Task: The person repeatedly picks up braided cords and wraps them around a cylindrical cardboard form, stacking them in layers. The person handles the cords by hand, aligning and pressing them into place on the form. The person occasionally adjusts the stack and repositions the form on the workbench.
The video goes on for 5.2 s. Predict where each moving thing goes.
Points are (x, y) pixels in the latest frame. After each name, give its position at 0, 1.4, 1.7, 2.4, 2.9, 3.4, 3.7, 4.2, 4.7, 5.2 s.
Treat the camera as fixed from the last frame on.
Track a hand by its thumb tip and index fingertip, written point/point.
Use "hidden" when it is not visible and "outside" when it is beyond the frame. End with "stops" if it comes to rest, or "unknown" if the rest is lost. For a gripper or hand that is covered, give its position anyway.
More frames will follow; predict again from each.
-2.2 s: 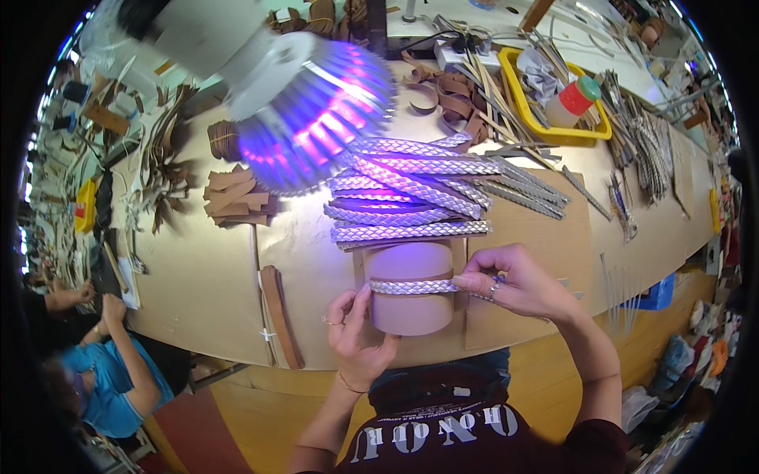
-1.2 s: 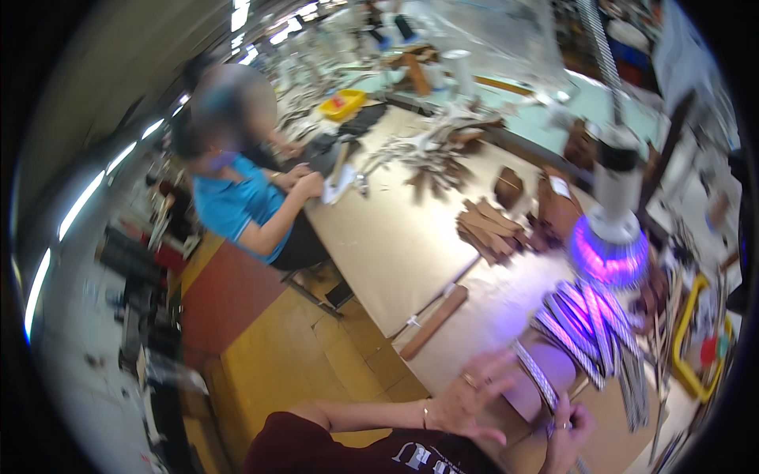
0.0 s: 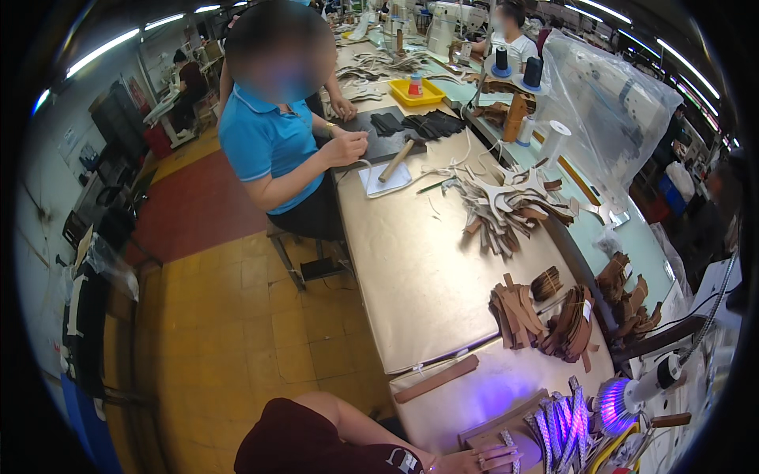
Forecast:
silver braided cord with brown backing: (512, 453) (510, 454) (511, 460) (508, 456) (502, 460) (497, 460) (493, 458) (487, 456) (482, 454) (490, 453)
right hand: (516, 436)/(510, 448) (515, 442)/(509, 451) (514, 455)/(507, 462) outside outside outside outside outside (493, 470)/(482, 473) (495, 468)/(492, 468)

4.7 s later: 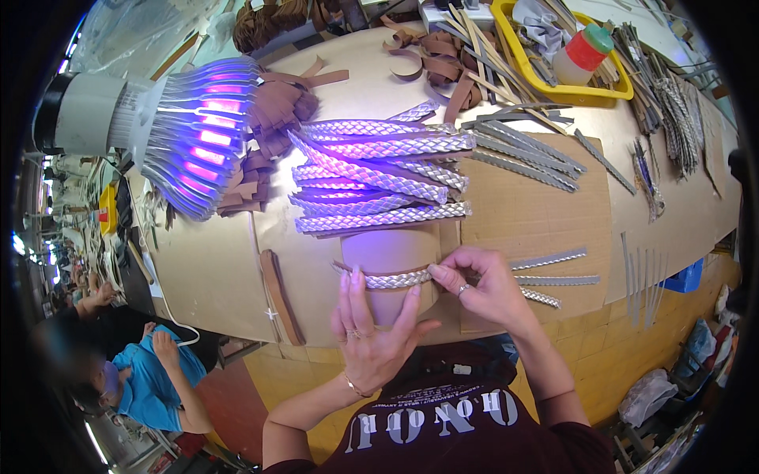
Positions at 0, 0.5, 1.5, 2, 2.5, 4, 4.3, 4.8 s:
brown leather strip: hidden hidden hidden hidden (283, 286) (379, 259) stops
left hand: (432, 320)/(415, 287) (438, 328)/(401, 281) (271, 270)/(260, 258) (291, 258)/(287, 254) (298, 292)/(293, 289) (326, 256)/(328, 232) (344, 258)/(332, 232) (333, 257)/(321, 243)
right hand: (430, 272)/(441, 278) (436, 261)/(444, 256) (541, 197)/(549, 201) (352, 328)/(355, 312) (309, 317)/(280, 273) (459, 240)/(456, 256) (463, 240)/(461, 252) (475, 237)/(493, 207)

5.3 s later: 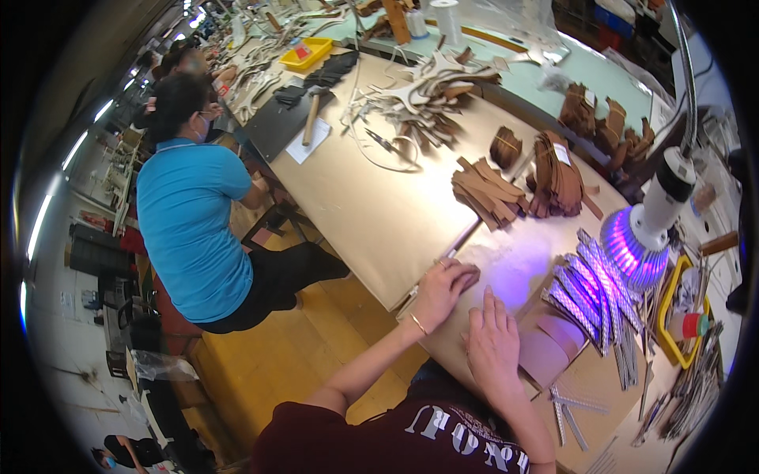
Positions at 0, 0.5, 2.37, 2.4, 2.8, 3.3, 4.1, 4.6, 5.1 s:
silver braided cord: (564, 406) (564, 406) (564, 406) (564, 406) (543, 399) (552, 404) (574, 289) (610, 315) (592, 360)
brown leather strip: hidden (429, 284) (535, 356) stops
left hand: (468, 277)/(471, 269) (423, 266)/(424, 261) (509, 334)/(511, 326) (507, 333)/(509, 325) (495, 314)/(500, 313) (513, 329)/(522, 319) (569, 268)/(568, 243) (581, 302)/(589, 280) (563, 330)/(575, 313)
right hand: (469, 332)/(477, 313) (468, 314)/(468, 300) (548, 374)/(549, 375) (548, 376)/(550, 377) (575, 413)/(586, 406) (582, 419)/(593, 415) (603, 314)/(615, 310) (631, 299)/(664, 292) (643, 347)/(679, 335)

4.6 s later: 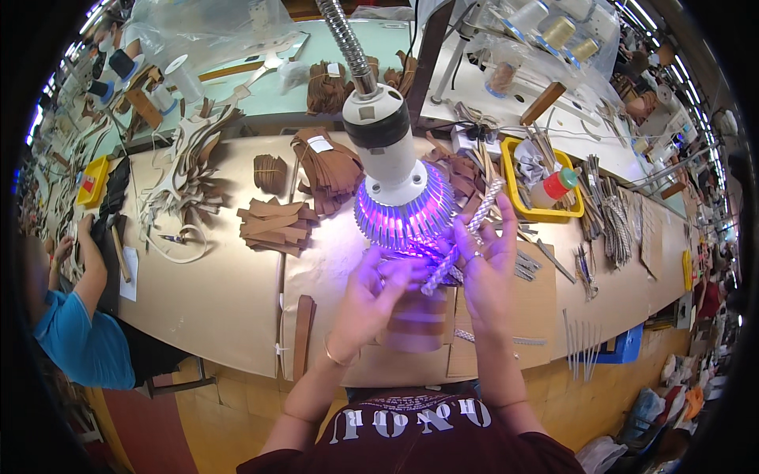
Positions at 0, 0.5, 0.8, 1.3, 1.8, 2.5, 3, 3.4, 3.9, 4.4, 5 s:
silver braided cord: (465, 237) (448, 282) (433, 312) (394, 309) (392, 304) (393, 303) (404, 302) (432, 302) (442, 304) (438, 306) (422, 307)
left hand: (406, 268)/(403, 241) (408, 301)/(409, 278) (384, 318)/(377, 301) (413, 339)/(401, 311) (416, 342)/(402, 312) (417, 345)/(404, 314) (413, 343)/(398, 305) (401, 340)/(389, 306) (385, 340)/(371, 307) (384, 341)/(367, 305) (392, 343)/(379, 307)
right hand: (457, 229)/(494, 194) (502, 259)/(531, 228) (444, 321)/(453, 313) (427, 312)/(427, 297) (423, 309)/(427, 301) (424, 308)/(428, 301) (436, 311)/(446, 302) (467, 314)/(479, 315) (444, 310)/(447, 315) (438, 310)/(440, 316) (432, 309)/(450, 316)

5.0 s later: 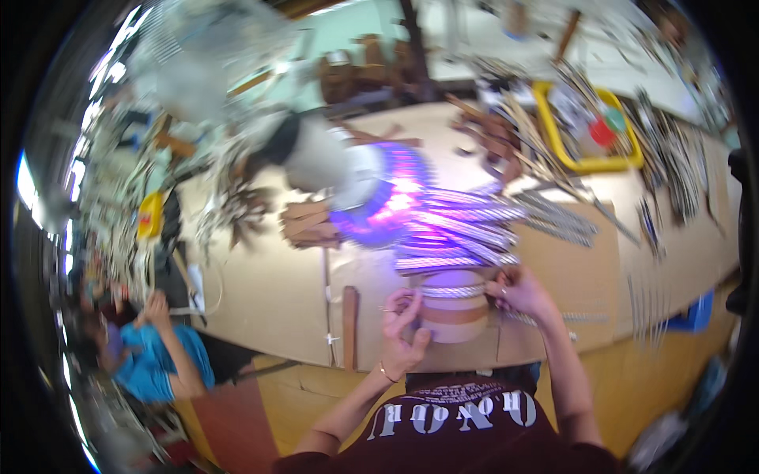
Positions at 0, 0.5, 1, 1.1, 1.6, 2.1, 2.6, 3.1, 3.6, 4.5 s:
silver braided cord: (455, 292) (476, 273) (529, 209) (537, 210) hidden hidden hidden hidden hidden hidden
silver braided cord: (572, 316) (572, 316) (572, 316) (572, 316) (572, 316) (573, 317) (537, 299) (451, 241) (484, 313) (486, 314)
brown leather strip: (453, 294) (468, 286) (526, 215) (534, 215) hidden hidden hidden hidden hidden hidden
left hand: (432, 330)/(421, 291) (433, 328)/(419, 282) (469, 329)/(451, 300) (474, 338)/(456, 301) (457, 352)/(445, 310) (441, 357)/(430, 312) (445, 339)/(434, 304) (395, 233)/(395, 212) (449, 348)/(426, 319) (465, 357)/(440, 318)
right hand: (482, 287)/(502, 294) (533, 277)/(535, 271) (543, 219)/(552, 218) (558, 230)/(565, 229) (484, 330)/(496, 312) (547, 310)/(557, 298) (523, 309)/(532, 297) (461, 255)/(468, 223) (461, 314)/(463, 300) (455, 311)/(467, 295)

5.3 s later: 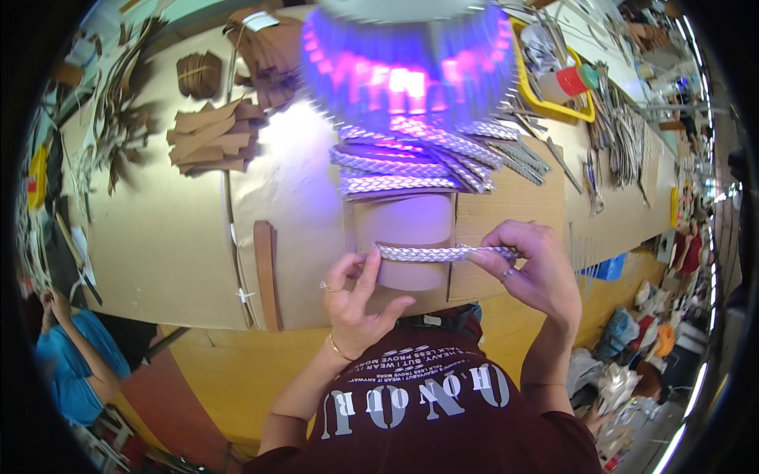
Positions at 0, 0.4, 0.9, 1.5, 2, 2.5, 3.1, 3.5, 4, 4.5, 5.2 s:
silver braided cord: (445, 254) (435, 252) (415, 257) (412, 253) (436, 135) hidden hidden hidden hidden hidden hidden
brown leather strip: (415, 255) (415, 255) (415, 255) (411, 255) (437, 139) hidden hidden hidden hidden hidden hidden
brown leather strip: hidden hidden hidden hidden hidden hidden (275, 243) (277, 257) (315, 313) (406, 233) (394, 233)
left hand: (414, 298)/(376, 248) (400, 296)/(363, 250) (380, 297)/(350, 252) (374, 287)/(352, 248) (314, 258)/(282, 237) (276, 245)/(266, 233) (281, 254)/(280, 237) (270, 275)/(267, 268) (324, 327)/(295, 282) (369, 244)/(361, 207) (330, 192)/(314, 173)
right hand: (469, 257)/(484, 252) (450, 254)/(460, 251) (432, 244)/(439, 241) (434, 241)/(439, 239) (507, 146)/(521, 123) (435, 260)/(437, 245) (317, 261)/(299, 219) (305, 256)/(291, 228) (368, 348)/(327, 298) (469, 226)/(461, 214) (438, 185)/(406, 63)

